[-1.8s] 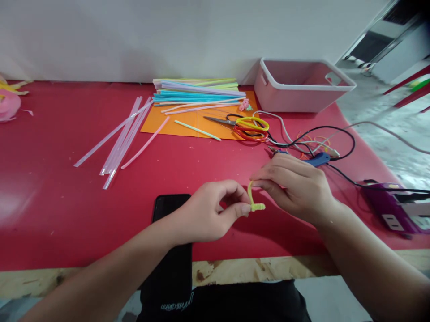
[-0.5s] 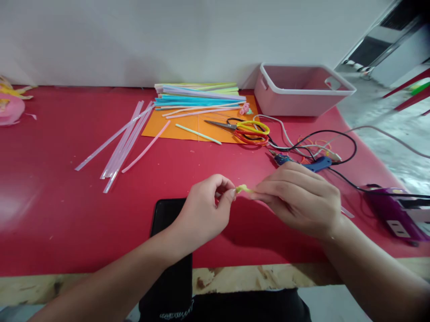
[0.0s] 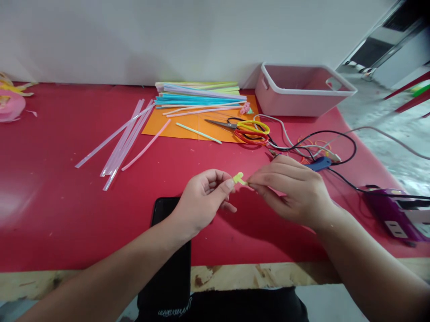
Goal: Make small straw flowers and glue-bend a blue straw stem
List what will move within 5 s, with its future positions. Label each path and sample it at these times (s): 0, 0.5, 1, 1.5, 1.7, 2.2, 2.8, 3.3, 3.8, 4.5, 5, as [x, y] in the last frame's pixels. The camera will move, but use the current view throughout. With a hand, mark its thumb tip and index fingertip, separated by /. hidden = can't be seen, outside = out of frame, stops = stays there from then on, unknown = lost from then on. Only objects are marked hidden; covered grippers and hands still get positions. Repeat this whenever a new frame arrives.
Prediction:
yellow pipe cleaner coil: [239, 178] [241, 194] [245, 184] [244, 195] [242, 189] [238, 181] [247, 193] [252, 198] [252, 186] [247, 182] [255, 208]
left hand: [238, 182]/[232, 188] [239, 198]/[236, 200] [249, 191]/[236, 195] [245, 200]/[237, 199] [243, 191]/[240, 192] [241, 182]/[235, 188] [251, 193]/[242, 207] [255, 196]/[248, 214] [248, 191]/[246, 200] [244, 187]/[238, 203] [248, 210]/[236, 224]
right hand: [257, 185]/[250, 188] [253, 187]/[250, 191] [260, 185]/[252, 189] [257, 187]/[247, 192] [258, 187]/[249, 190] [253, 190]/[249, 192] [254, 201]/[254, 205] [253, 201]/[242, 198] [250, 192]/[246, 187] [245, 188]/[247, 187] [251, 181]/[246, 183]

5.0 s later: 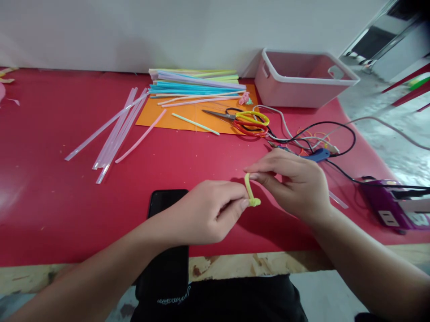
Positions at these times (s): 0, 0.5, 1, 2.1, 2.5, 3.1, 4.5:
yellow pipe cleaner coil: [253, 199] [238, 170] [239, 189] [237, 181] [236, 177] [240, 169] [243, 178]
left hand: [246, 202]/[234, 216] [234, 169]/[231, 187] [231, 192]/[226, 203] [218, 190]/[221, 193] [221, 185]/[222, 185] [231, 173]/[229, 188] [239, 183]/[232, 196]
right hand: [250, 172]/[245, 174] [252, 192]/[243, 195] [249, 185]/[241, 190] [244, 173]/[240, 172] [245, 179]/[245, 181] [253, 182]/[247, 188] [249, 180]/[242, 185]

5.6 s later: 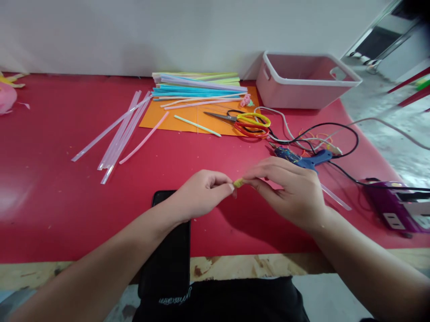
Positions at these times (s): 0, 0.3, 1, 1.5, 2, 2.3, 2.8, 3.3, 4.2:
yellow pipe cleaner coil: [239, 182] [240, 173] [244, 173] [248, 179] [246, 182] [249, 181] [247, 181] [246, 196] [243, 183]
left hand: [234, 188]/[234, 199] [237, 178]/[234, 188] [236, 180]/[238, 186] [244, 185]/[244, 200] [242, 184]/[241, 199] [246, 181]/[238, 198] [245, 178]/[230, 200] [245, 192]/[227, 209] [242, 183]/[232, 203]
right hand: [249, 179]/[244, 181] [248, 184]/[243, 185] [245, 183]/[246, 172] [247, 188]/[248, 184] [246, 188]/[241, 183] [245, 187]/[239, 181] [245, 190]/[243, 180] [244, 200]/[242, 199] [243, 186]/[239, 187]

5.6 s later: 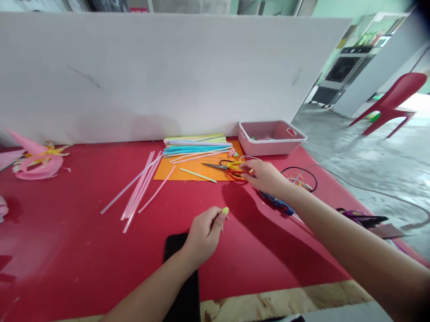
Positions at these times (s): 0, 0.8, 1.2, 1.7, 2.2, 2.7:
yellow pipe cleaner coil: [225, 211] [218, 206] [215, 200] [221, 200] [236, 192] [232, 199]
yellow and red scissors: [228, 167] [255, 160] [261, 166] stops
left hand: [224, 213]/[225, 226] [218, 205]/[220, 219] [218, 203]/[219, 213] [221, 207]/[222, 217] [217, 206]/[219, 209] [223, 209]/[225, 216]
right hand: [243, 176]/[238, 171] [261, 165]/[260, 160] [242, 177]/[239, 174] [222, 202]/[220, 201] [236, 192]/[233, 190] [231, 200]/[231, 197]

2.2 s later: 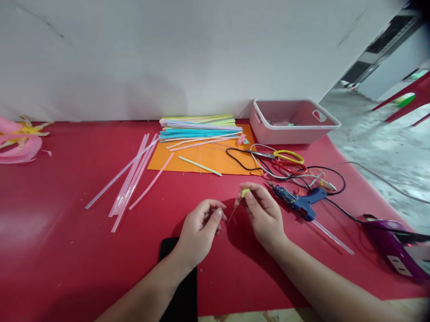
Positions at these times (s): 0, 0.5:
yellow pipe cleaner coil: [245, 192] [240, 201]
left hand: [221, 209]/[223, 212] [228, 214]/[230, 220]
right hand: [246, 194]/[241, 189] [239, 202]/[239, 198]

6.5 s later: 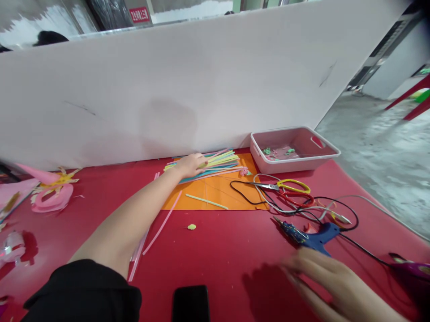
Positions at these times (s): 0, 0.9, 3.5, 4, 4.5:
long blue straw stem: hidden hidden [249, 242] [251, 243] [242, 229]
left hand: [206, 170]/[208, 163] [207, 167]/[208, 161] [206, 207]/[209, 202] [210, 209]/[212, 209] [204, 206]/[208, 207]
right hand: [284, 265]/[267, 257] [209, 174]/[207, 168] unknown

